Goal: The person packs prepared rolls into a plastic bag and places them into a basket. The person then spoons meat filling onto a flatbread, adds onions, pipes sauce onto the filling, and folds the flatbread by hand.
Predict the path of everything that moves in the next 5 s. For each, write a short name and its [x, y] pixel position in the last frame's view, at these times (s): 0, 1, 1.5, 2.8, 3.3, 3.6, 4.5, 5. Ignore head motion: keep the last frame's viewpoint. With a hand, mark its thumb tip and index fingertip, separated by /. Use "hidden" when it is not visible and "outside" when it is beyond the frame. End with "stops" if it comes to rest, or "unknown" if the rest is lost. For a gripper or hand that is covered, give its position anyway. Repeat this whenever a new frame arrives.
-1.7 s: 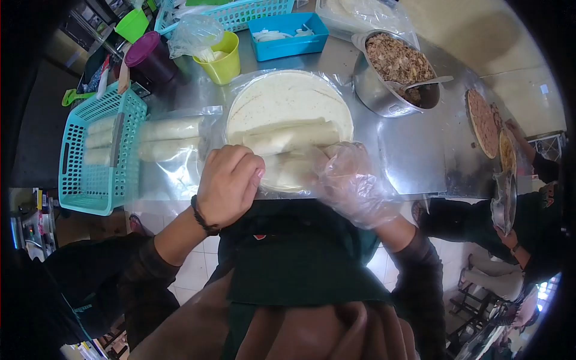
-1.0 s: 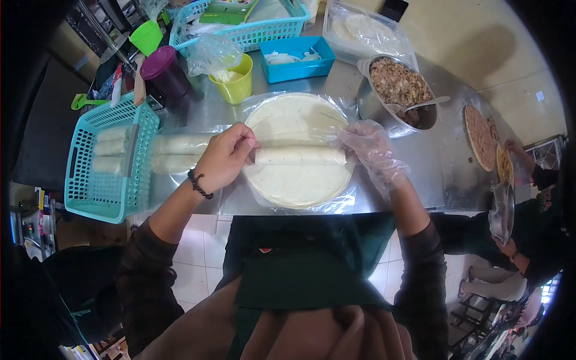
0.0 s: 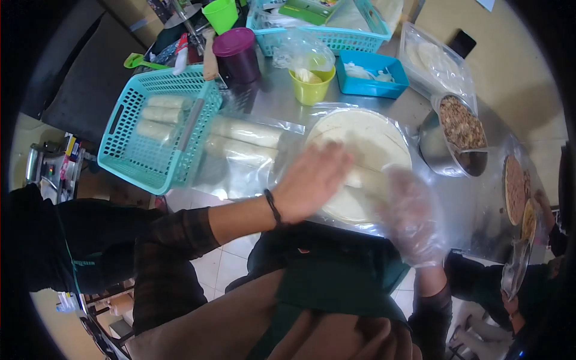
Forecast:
plastic-wrapped flatbread roll: [356, 176] [373, 131] [374, 123] [380, 185] [380, 184] [377, 183] [384, 182] [379, 201]
left hand: [334, 183]/[348, 158] [356, 128]/[352, 118] [358, 132]/[364, 113] [358, 178]/[351, 166] [329, 173]/[333, 165] [337, 174]/[336, 172] [354, 190]/[346, 163] [337, 227]/[332, 201]
right hand: [380, 202]/[389, 174] [388, 135]/[392, 132] [377, 137]/[383, 124] [405, 186]/[404, 176] [419, 206]/[414, 198] [414, 198]/[412, 196] [414, 194]/[424, 178] [409, 196]/[417, 180]

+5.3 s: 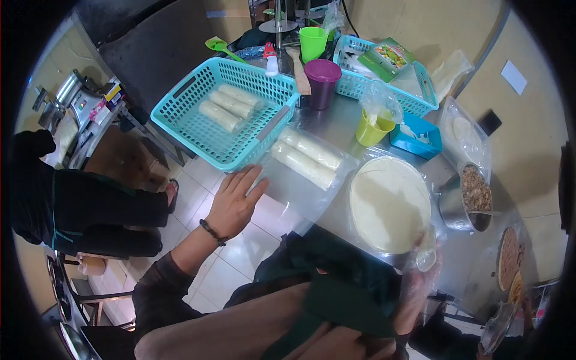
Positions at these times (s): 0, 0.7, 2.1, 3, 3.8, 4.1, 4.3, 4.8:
plastic-wrapped flatbread roll: [426, 252] [375, 298] [359, 218] [351, 218] [354, 215] [353, 213] [356, 203] [222, 85]
plastic-wrapped flatbread roll: [311, 149] [342, 174] [320, 187] [320, 192] [322, 192] [322, 191] [326, 192] [254, 60]
plastic-wrapped flatbread roll: [303, 166] [362, 186] [340, 200] [339, 203] [340, 203] [340, 201] [342, 198] [241, 73]
clear plastic bag: [297, 180] [359, 200] [342, 212] [341, 214] [347, 213] [348, 212] [348, 208] [244, 67]
left hand: [252, 199]/[269, 185] [355, 213]/[363, 200] [333, 275]/[341, 269] [338, 256]/[338, 269] [339, 245]/[340, 263] [344, 250]/[338, 267] [335, 238]/[336, 257] [186, 27]/[184, 42]
right hand: [421, 241]/[426, 227] [390, 278]/[365, 248] [365, 246]/[365, 228] [372, 221]/[387, 197] [383, 242]/[392, 226] [397, 211]/[405, 196] [413, 191]/[408, 182] [299, 36]/[291, 39]

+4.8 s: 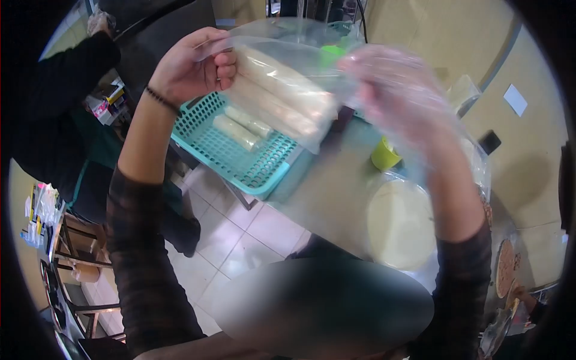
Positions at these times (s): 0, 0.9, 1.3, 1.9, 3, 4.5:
plastic-wrapped flatbread roll: [268, 108] [230, 126] [231, 131] [292, 73] [418, 225] [420, 241]
plastic-wrapped flatbread roll: [286, 79] [252, 107] [252, 108] [314, 53] [406, 190] hidden
plastic-wrapped flatbread roll: [279, 94] [243, 117] [243, 119] [304, 63] [405, 206] hidden
clear plastic bag: [284, 88] [237, 126] [237, 129] [322, 51] [421, 206] [495, 199]
left hand: [223, 34]/[222, 51] [208, 116]/[213, 102] [204, 115]/[204, 106] outside [434, 190]/[412, 191] [518, 163]/[501, 163]
right hand: [360, 71]/[350, 71] [258, 169]/[252, 161] [264, 146]/[271, 140] [346, 80]/[352, 66] [432, 240]/[424, 233] [446, 225]/[433, 215]

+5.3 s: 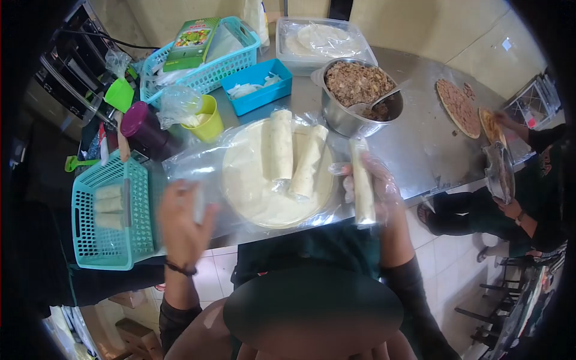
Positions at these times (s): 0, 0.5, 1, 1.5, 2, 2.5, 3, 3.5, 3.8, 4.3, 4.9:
plastic-wrapped flatbread roll: [363, 183] [358, 173] [358, 172] [357, 173] [367, 170] [244, 226] [197, 190] [179, 190] stops
plastic-wrapped flatbread roll: [282, 145] [282, 145] [282, 145] [282, 145] [282, 145] [282, 145] [282, 145] [282, 145] [282, 145] [265, 134] [257, 230]
clear plastic bag: [205, 180] [213, 191] [212, 197] [210, 198] [196, 201] [187, 199] [190, 202] [176, 204] [192, 194] [191, 201] [184, 202]
left hand: [216, 212]/[202, 190] [225, 233]/[226, 227] [253, 243]/[239, 232] [232, 245]/[230, 241] [224, 239]/[218, 240] [224, 242]/[220, 236] [219, 255]/[217, 225] [224, 251]/[223, 231] [219, 246]/[205, 230] [225, 245]/[211, 231] [215, 238]/[207, 225]
right hand: [362, 157]/[349, 150] [363, 168]/[368, 145] [369, 163]/[384, 141] [350, 177]/[377, 143] [364, 188]/[373, 159] [247, 228]/[232, 225] [196, 191]/[202, 172] [186, 203]/[188, 175] [267, 195]/[274, 183] [265, 148]/[266, 107] [253, 248]/[238, 204]

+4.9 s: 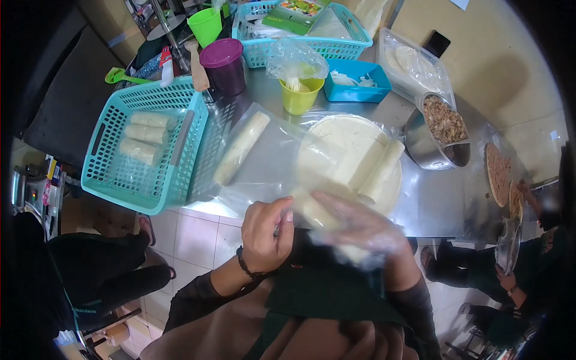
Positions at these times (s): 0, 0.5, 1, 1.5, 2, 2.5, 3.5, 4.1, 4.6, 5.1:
plastic-wrapped flatbread roll: [241, 148] [241, 148] [241, 148] [241, 148] [241, 148] [241, 148] [240, 149] [108, 137] [147, 117] [145, 116]
plastic-wrapped flatbread roll: [326, 220] [283, 159] [257, 159] [260, 162] [260, 162] [260, 162] [258, 158] [102, 126] [141, 133] [141, 131]
plastic-wrapped flatbread roll: [382, 171] [382, 171] [382, 171] [394, 167] [383, 179] [299, 167] [276, 166] [92, 117] [132, 151] [136, 146]
clear plastic bag: [265, 164] [264, 164] [267, 164] [271, 168] [264, 166] [272, 168] [269, 167] [97, 114] [142, 143] [141, 146]
left hand: [285, 215]/[287, 199] [287, 220]/[287, 203] [295, 223]/[299, 209] [297, 226]/[298, 208] [289, 229]/[293, 210] [289, 223]/[292, 209] [267, 214]/[279, 229] [52, 94]/[48, 115] [108, 164]/[109, 161] [112, 150]/[112, 135]
right hand: [326, 239]/[316, 188] [292, 200]/[297, 152] [262, 179]/[265, 163] [380, 175]/[407, 148] [387, 199]/[393, 158] [307, 208]/[312, 168] [327, 141]/[319, 126] [91, 88]/[98, 97] [135, 167]/[142, 166] [165, 122]/[167, 108]

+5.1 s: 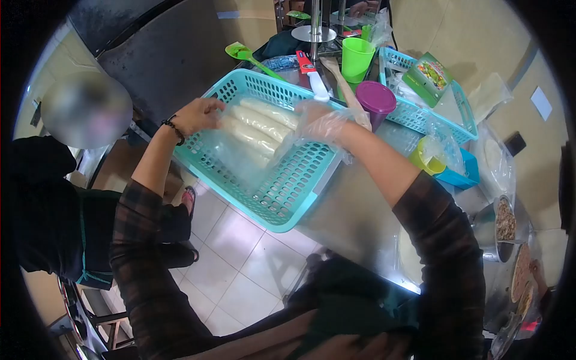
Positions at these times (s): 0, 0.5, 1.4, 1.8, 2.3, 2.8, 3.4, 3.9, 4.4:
plastic-wrapped flatbread roll: [260, 125] [261, 125] [260, 125] [272, 128] stops
plastic-wrapped flatbread roll: [249, 138] [250, 138] [250, 139] [267, 143] stops
clear plastic bag: [252, 139] [254, 139] [253, 138] [266, 137] stops
metal serving spoon: [503, 242] [503, 242] [503, 242] [503, 242] [503, 242] [503, 242] [500, 244] [512, 251] [511, 253]
left hand: [219, 128]/[222, 111] [218, 132]/[232, 114] [229, 122]/[232, 101] [257, 148]/[260, 107] [446, 312]/[452, 312] [452, 315]/[454, 314] [396, 258]/[400, 246] [391, 265]/[396, 263] [391, 274]/[401, 274]
right hand: [298, 133]/[300, 118] [303, 131]/[314, 129] [304, 130]/[303, 126] [415, 260]/[431, 227] [498, 284]/[492, 234] [504, 286]/[517, 246] [516, 248]/[515, 250] [517, 257]/[517, 258] [513, 264]/[513, 258]

